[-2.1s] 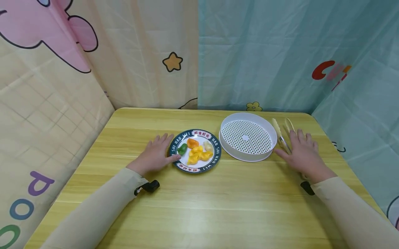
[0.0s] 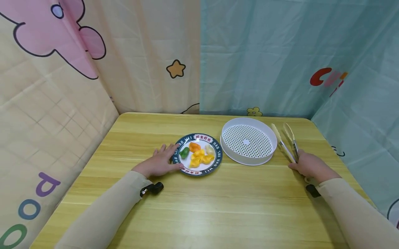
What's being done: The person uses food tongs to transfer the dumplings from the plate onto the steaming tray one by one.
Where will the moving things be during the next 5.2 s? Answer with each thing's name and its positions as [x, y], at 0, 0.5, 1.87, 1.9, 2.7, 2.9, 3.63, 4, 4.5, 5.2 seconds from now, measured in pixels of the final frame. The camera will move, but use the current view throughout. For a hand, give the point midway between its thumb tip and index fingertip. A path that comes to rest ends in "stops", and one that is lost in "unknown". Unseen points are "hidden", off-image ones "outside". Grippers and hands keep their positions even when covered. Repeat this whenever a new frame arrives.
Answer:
metal food tongs with cream tips: [287, 145] [289, 142] [227, 153] [226, 154] [219, 156] [219, 155] [218, 156] [217, 155] [218, 153] [231, 132]
yellow dumpling: [195, 163] [195, 163] [195, 163] [195, 163] [195, 163] [195, 163] [192, 163] [191, 162] [190, 160] [204, 129]
right hand: [295, 164] [298, 159] [245, 161] [244, 161] [234, 160] [233, 159] [231, 162] [230, 161] [231, 158] [247, 139]

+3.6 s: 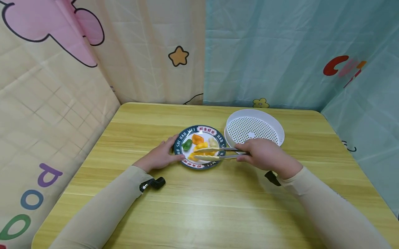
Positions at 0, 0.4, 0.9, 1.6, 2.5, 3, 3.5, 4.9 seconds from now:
metal food tongs with cream tips: [222, 154] [221, 153] [222, 151] [238, 128] [259, 129] [259, 129] [258, 129] [247, 129]
yellow dumpling: [194, 157] [193, 156] [193, 154] [208, 122] [237, 123] [237, 123] [237, 123] hidden
right hand: [235, 157] [234, 156] [236, 153] [253, 134] [271, 136] [270, 138] [270, 139] [262, 136]

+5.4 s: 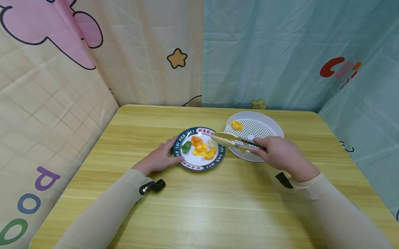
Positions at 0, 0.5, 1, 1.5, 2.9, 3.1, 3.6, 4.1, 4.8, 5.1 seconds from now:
metal food tongs with cream tips: [237, 142] [235, 146] [234, 146] [234, 146] [247, 128] [259, 124] [267, 128] [267, 130] [267, 128] [260, 126]
white dumpling: [211, 144] [211, 144] [211, 144] [211, 143] [223, 119] [234, 114] [248, 120] [248, 124] stops
right hand: [250, 147] [248, 150] [248, 151] [247, 153] [262, 138] [271, 134] [281, 141] [280, 144] [280, 141] [273, 135]

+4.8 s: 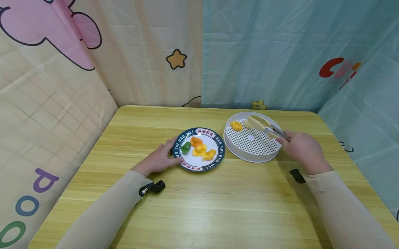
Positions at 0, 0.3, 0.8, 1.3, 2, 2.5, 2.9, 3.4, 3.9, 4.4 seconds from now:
metal food tongs with cream tips: [267, 129] [260, 127] [240, 144] [236, 152] [234, 154] [234, 154] [234, 154] [235, 154] [239, 149] [250, 136]
yellow dumpling: [209, 155] [209, 155] [209, 155] [209, 155] [207, 156] [207, 156] [206, 157] [207, 156] [208, 150] [219, 131]
right hand: [279, 141] [273, 136] [255, 148] [251, 154] [250, 157] [249, 157] [250, 158] [250, 156] [254, 152] [266, 141]

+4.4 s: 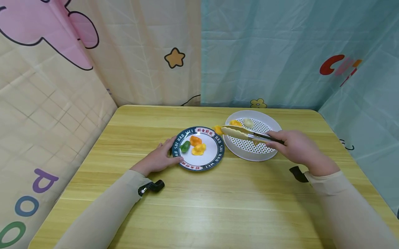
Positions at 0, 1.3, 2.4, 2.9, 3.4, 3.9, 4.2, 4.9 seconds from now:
metal food tongs with cream tips: [249, 135] [260, 137] [253, 132] [228, 149] [224, 151] [223, 151] [222, 149] [221, 144]
yellow dumpling: [218, 130] [234, 132] stops
right hand: [265, 140] [274, 142] [266, 139] [243, 151] [238, 153] [237, 152] [236, 150] [235, 146]

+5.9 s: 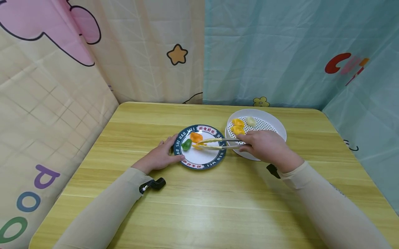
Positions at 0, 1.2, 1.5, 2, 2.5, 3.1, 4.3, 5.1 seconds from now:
metal food tongs with cream tips: [223, 143] [240, 132] [262, 127] [277, 132] [277, 133] [277, 133] [270, 128] [221, 141]
yellow dumpling: [198, 146] [210, 130] [231, 121] [252, 127] stops
right hand: [238, 146] [257, 137] [277, 134] [294, 140] [293, 142] [292, 143] [283, 135] [235, 146]

